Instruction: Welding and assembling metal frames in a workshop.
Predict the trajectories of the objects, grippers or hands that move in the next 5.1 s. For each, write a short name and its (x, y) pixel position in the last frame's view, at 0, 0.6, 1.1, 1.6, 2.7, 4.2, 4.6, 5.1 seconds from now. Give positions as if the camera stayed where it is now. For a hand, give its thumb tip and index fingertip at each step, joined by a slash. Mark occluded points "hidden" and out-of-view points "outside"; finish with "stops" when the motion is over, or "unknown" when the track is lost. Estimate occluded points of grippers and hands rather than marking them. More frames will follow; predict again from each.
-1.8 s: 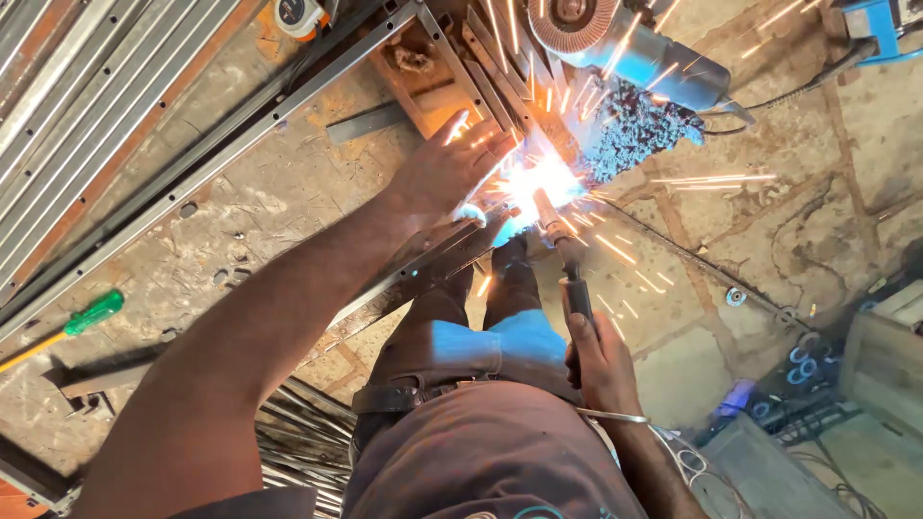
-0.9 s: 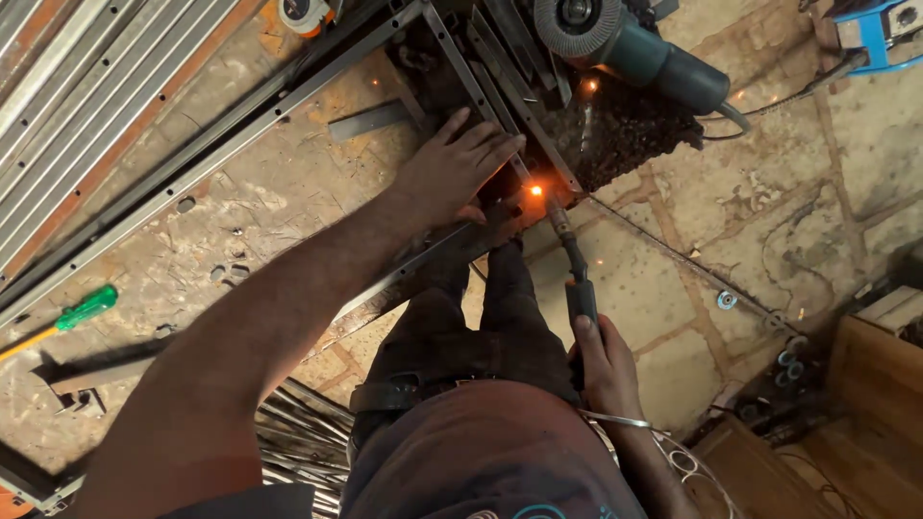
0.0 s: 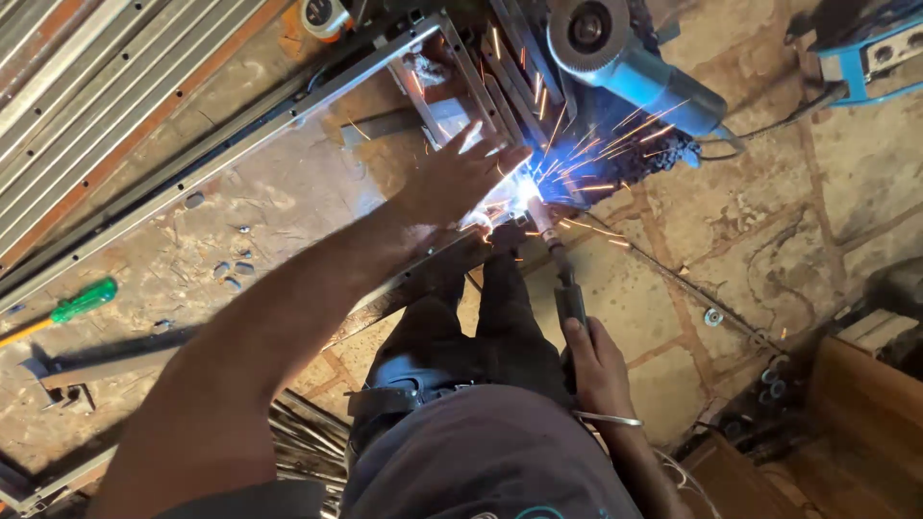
MIG welding torch: (565, 277) (522, 188) (477, 154) (439, 111) (305, 311) (78, 436) (54, 438) (27, 456)
left hand: (476, 188)/(527, 147) (358, 397)/(317, 362) (354, 465)/(317, 453) (375, 463)/(335, 453) (184, 452)/(194, 441) outside outside (70, 447)/(48, 440)
right hand: (572, 320)/(567, 340) (516, 192)/(518, 217) (472, 172)/(496, 177) (453, 137)/(491, 154) (344, 339)/(366, 341) (94, 490)/(130, 485) (63, 482)/(107, 475) (20, 499)/(76, 467)

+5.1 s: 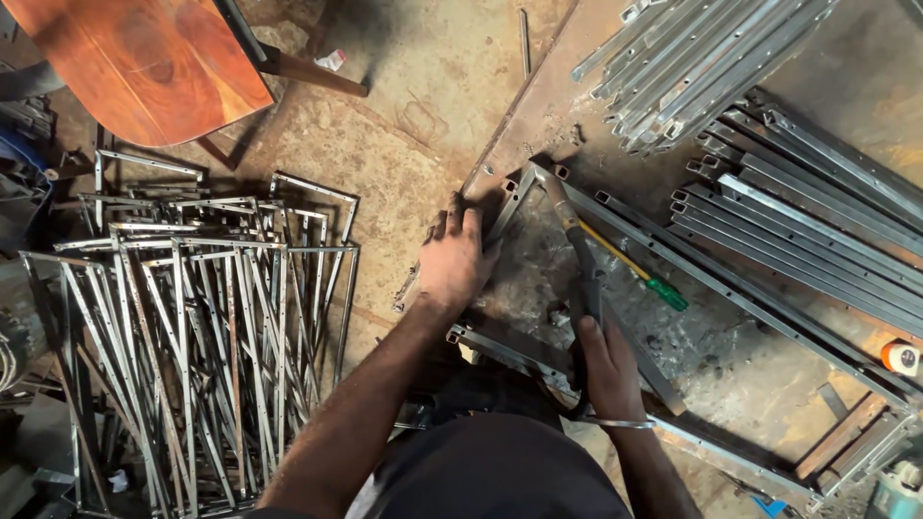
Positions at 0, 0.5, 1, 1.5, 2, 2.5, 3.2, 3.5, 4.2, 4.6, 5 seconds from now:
MIG welding torch: (586, 277) (580, 266) (578, 263) (582, 266) (585, 268) (581, 272) (558, 311) (518, 319) (486, 312) (489, 309) (478, 309)
left hand: (498, 246)/(468, 207) (498, 246)/(466, 208) (500, 248)/(468, 209) (500, 251)/(469, 217) (493, 262)/(466, 210) (500, 248)/(469, 213) (401, 284)/(353, 264) (421, 266)/(346, 267) (383, 259)/(343, 255) (377, 254)/(358, 246) (378, 258)/(363, 251)
right hand: (590, 317)/(576, 313) (585, 301)/(569, 308) (582, 299)/(569, 311) (586, 303)/(574, 317) (591, 304)/(580, 325) (587, 306)/(573, 331) (568, 354)/(564, 370) (530, 369)/(532, 353) (502, 358)/(510, 366) (507, 356)/(516, 361) (486, 358)/(497, 350)

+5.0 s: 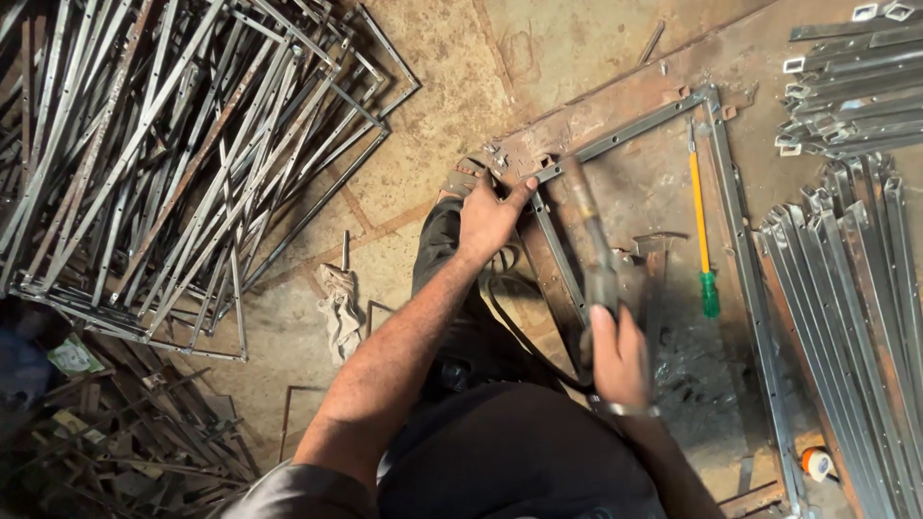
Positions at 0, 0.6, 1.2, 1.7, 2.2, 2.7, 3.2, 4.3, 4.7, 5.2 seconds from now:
MIG welding torch: (601, 267) (594, 259) (573, 257) (628, 266) (612, 274) (588, 268) (581, 261) (621, 269) (611, 266) (590, 256)
left hand: (533, 182)/(495, 175) (532, 186)/(491, 178) (560, 226)/(534, 241) (537, 174)/(488, 170) (539, 179)/(485, 156) (566, 222)/(541, 235) (569, 230)/(545, 244) (537, 180)/(488, 161) (534, 180)/(489, 160) (562, 211)/(538, 229)
right hand: (597, 309)/(592, 312) (594, 298)/(587, 313) (574, 293)/(580, 298) (621, 312)/(605, 325) (613, 319)/(600, 327) (594, 313)/(597, 314) (587, 302)/(594, 303) (616, 312)/(607, 316) (610, 308)/(602, 317) (592, 298)/(594, 296)

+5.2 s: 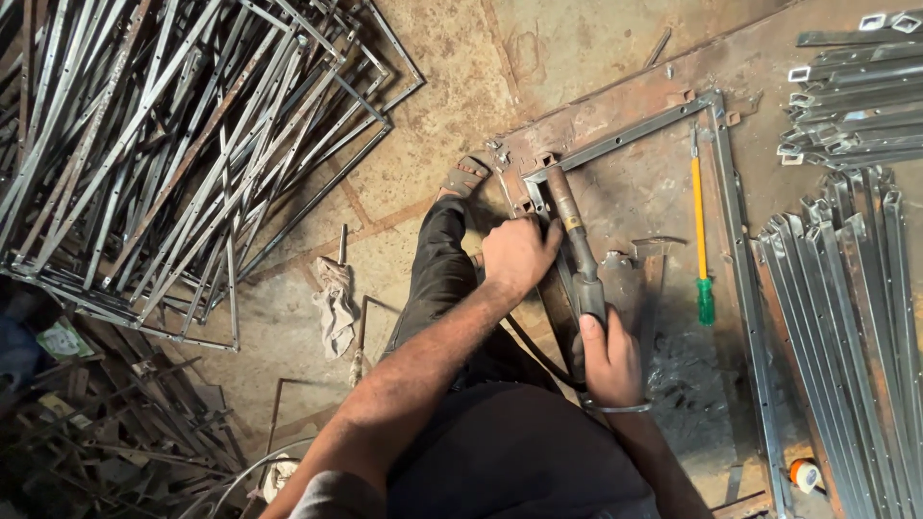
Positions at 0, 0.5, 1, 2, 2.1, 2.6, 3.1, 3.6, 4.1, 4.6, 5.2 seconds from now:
MIG welding torch: (586, 271) (579, 266) (579, 267) (568, 269) (566, 269) (599, 271) (621, 269) (616, 272) (584, 271) stops
left hand: (559, 225)/(533, 240) (558, 227)/(530, 242) (554, 228)/(527, 241) (553, 238)/(531, 239) (552, 236)/(533, 239) (556, 231)/(528, 243) (560, 243)/(532, 163) (555, 257)/(525, 225) (574, 265)/(523, 236) (571, 266)/(520, 245) (569, 268)/(526, 239)
right hand: (587, 314)/(588, 310) (581, 309)/(582, 308) (579, 310)/(583, 309) (575, 312)/(581, 312) (574, 311)/(585, 304) (595, 312)/(584, 318) (620, 315)/(602, 327) (617, 315)/(601, 326) (592, 311)/(584, 321) (591, 310)/(588, 318) (588, 310)/(580, 319)

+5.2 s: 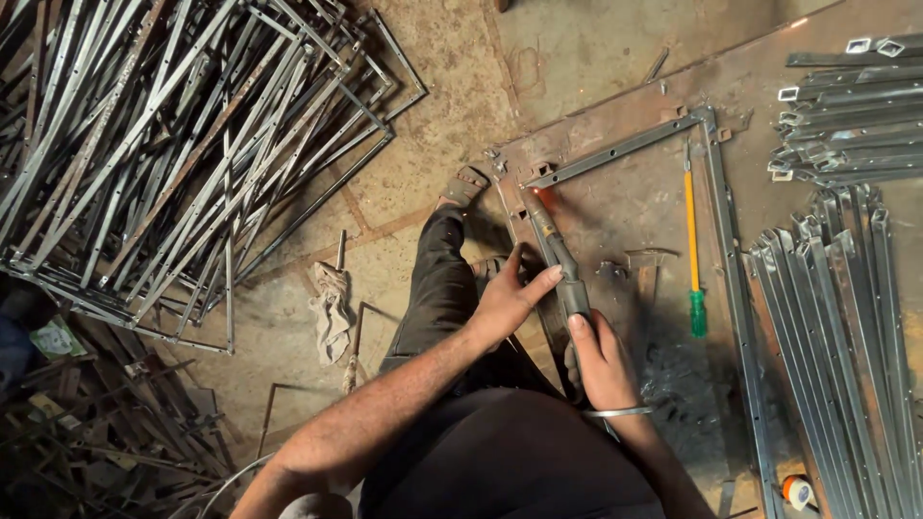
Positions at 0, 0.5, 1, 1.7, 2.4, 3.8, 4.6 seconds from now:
MIG welding torch: (570, 277) (567, 274) (567, 272) (567, 273) (568, 277) (622, 265) (646, 354)
left hand: (559, 275)/(516, 245) (555, 271)/(524, 247) (551, 270)/(520, 244) (550, 269)/(514, 252) (553, 273)/(530, 253) (609, 280)/(576, 255) (634, 301)/(603, 282)
right hand: (578, 317)/(571, 325) (575, 314)/(568, 329) (578, 313)/(574, 319) (574, 312)/(565, 329) (576, 316)/(565, 332) (619, 299)/(595, 302) (647, 392)/(624, 385)

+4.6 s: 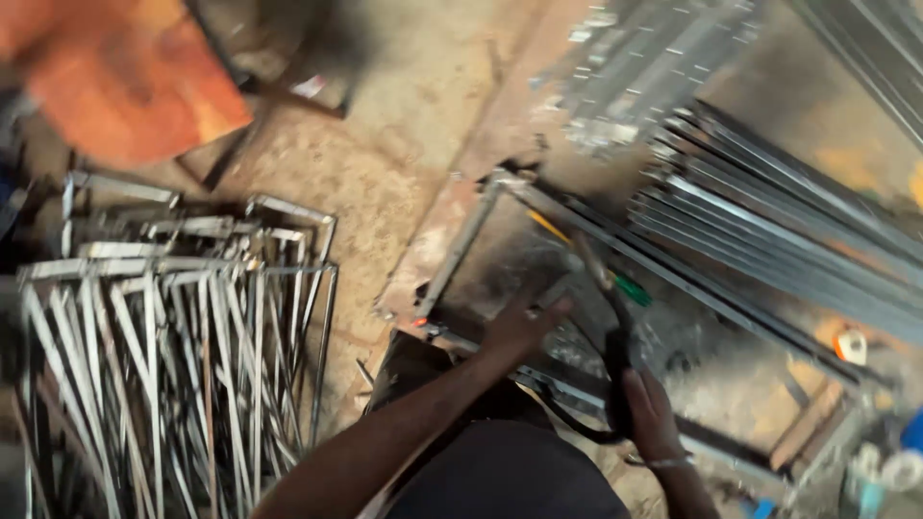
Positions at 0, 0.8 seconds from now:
MIG welding torch: (617, 329) outside
left hand: (564, 305)/(541, 287) (619, 329)/(596, 304)
right hand: (632, 370)/(614, 366) outside

